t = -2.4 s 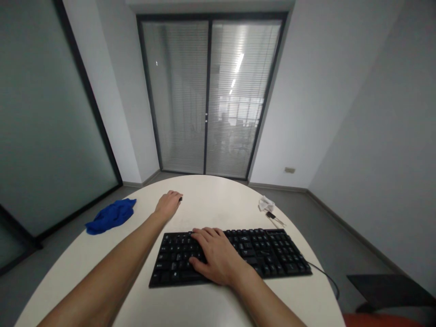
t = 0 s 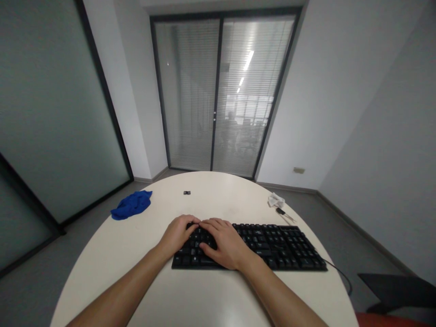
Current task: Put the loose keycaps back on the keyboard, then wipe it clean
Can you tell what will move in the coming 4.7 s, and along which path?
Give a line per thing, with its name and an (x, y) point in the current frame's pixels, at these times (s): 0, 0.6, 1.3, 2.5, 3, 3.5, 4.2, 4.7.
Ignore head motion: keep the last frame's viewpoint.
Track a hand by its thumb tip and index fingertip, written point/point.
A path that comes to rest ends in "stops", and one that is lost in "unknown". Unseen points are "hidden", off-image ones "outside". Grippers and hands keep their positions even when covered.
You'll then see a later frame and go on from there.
black keycap: (189, 193) (189, 193) (189, 193) (189, 193) (189, 193) (190, 193) (194, 204) (195, 217)
left hand: (197, 225)/(201, 225) (199, 225)/(202, 226) (196, 227)/(202, 224) (196, 231)/(203, 228) (187, 211)/(190, 210) (189, 196)/(192, 190) (193, 204)/(196, 206) (194, 218)/(197, 214)

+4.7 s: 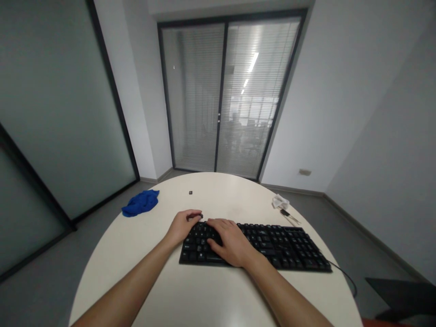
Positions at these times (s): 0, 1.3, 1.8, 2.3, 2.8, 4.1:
left hand: (200, 217)/(202, 213) (199, 222)/(205, 224) (199, 222)/(203, 222) (197, 231)/(204, 222) (195, 233)/(203, 222) (199, 221)/(201, 223)
right hand: (211, 241)/(206, 223) (205, 244)/(202, 223) stops

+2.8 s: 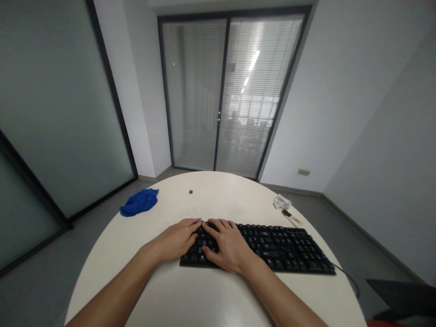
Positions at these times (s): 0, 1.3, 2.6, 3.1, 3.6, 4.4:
black keycap: (191, 192) (191, 192) (190, 197) (187, 216) (189, 219) (190, 221)
left hand: (196, 234)/(204, 222) (200, 221)/(202, 223) (189, 199)/(190, 200) (186, 215)/(187, 211) (189, 219)/(193, 217) (188, 222)/(193, 220)
right hand: (204, 249)/(202, 224) (204, 248)/(203, 225) (206, 247)/(204, 227) (207, 244)/(204, 227) (206, 243)/(200, 230) (199, 223)/(191, 217)

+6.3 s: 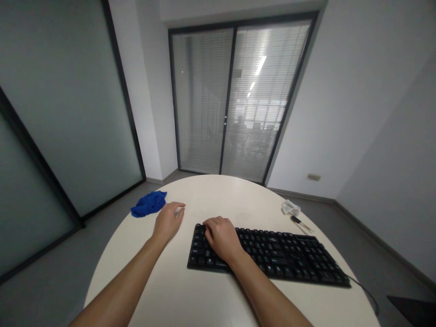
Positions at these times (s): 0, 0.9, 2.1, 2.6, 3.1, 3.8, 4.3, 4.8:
black keyboard: (264, 253) (261, 263) (245, 281) (244, 268) stops
blue cloth: (149, 203) (149, 204) (223, 212) (237, 244) (239, 248) (232, 217) (230, 210) (238, 220)
left hand: (182, 209)/(185, 207) (169, 210)/(156, 198) (213, 225)/(220, 214) (227, 244)/(225, 218) (228, 243)/(230, 229) (229, 255)/(230, 233) stops
right hand: (208, 227)/(204, 226) (255, 271)/(256, 239) (240, 253)/(253, 238) (245, 253)/(239, 233) (254, 252)/(246, 235) (239, 219)/(230, 209) (239, 215)/(231, 205) (252, 225)/(242, 210)

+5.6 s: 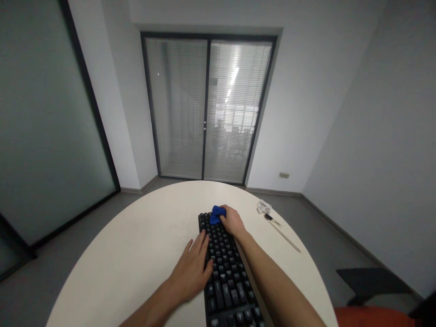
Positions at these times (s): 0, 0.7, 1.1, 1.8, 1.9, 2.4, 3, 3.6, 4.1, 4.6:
blue cloth: (218, 214) (226, 209) (225, 209) (227, 210) (227, 208) (226, 208) (223, 209) (214, 216) (217, 229) (219, 234)
right hand: (223, 215)/(220, 206) (225, 209)/(224, 205) (224, 210)/(223, 206) (226, 211)/(225, 207) (227, 210)/(226, 206) (225, 211)/(225, 206) (224, 211)/(221, 205) (220, 221)/(212, 213) (223, 239)/(216, 233) (222, 246)/(217, 236)

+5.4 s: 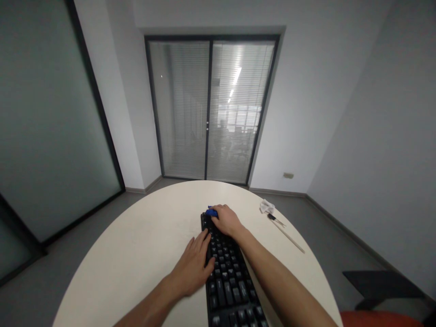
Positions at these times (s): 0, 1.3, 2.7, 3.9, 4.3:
blue cloth: (212, 213) (224, 229) (228, 238) (219, 221) (217, 221)
left hand: (212, 258)/(212, 236) (215, 262)/(209, 234) (211, 248)/(206, 229) (210, 250)/(206, 230) (210, 255)/(207, 232)
right hand: (213, 218)/(209, 210) (228, 236)/(223, 224) (231, 244)/(227, 236) (221, 226)/(218, 224) (218, 227)/(215, 220)

